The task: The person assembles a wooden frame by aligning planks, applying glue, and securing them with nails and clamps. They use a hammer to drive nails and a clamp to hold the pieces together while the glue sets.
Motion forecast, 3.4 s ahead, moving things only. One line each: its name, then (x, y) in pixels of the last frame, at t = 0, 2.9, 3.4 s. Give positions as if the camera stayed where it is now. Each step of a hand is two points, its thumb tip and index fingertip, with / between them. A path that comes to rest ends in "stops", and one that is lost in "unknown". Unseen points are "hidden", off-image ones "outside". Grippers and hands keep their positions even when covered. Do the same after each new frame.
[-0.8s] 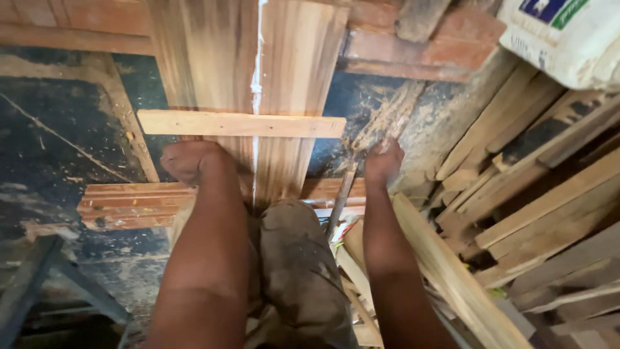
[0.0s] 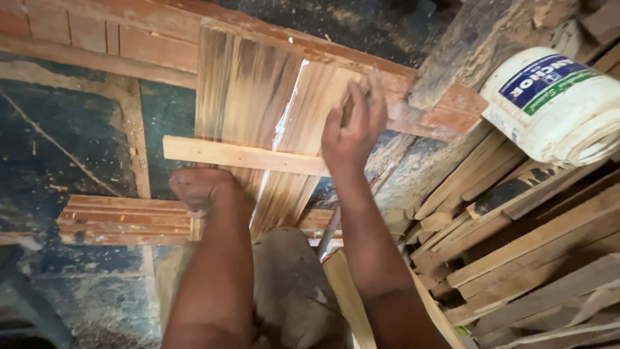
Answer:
glued wooden plank panel with cross battens: (269, 160) (235, 291) (241, 265)
left hand: (193, 199)/(196, 199) (210, 258)/(213, 245) (212, 270)/(209, 257)
right hand: (340, 106)/(356, 83) (266, 323)/(266, 313) (249, 286)/(253, 272)

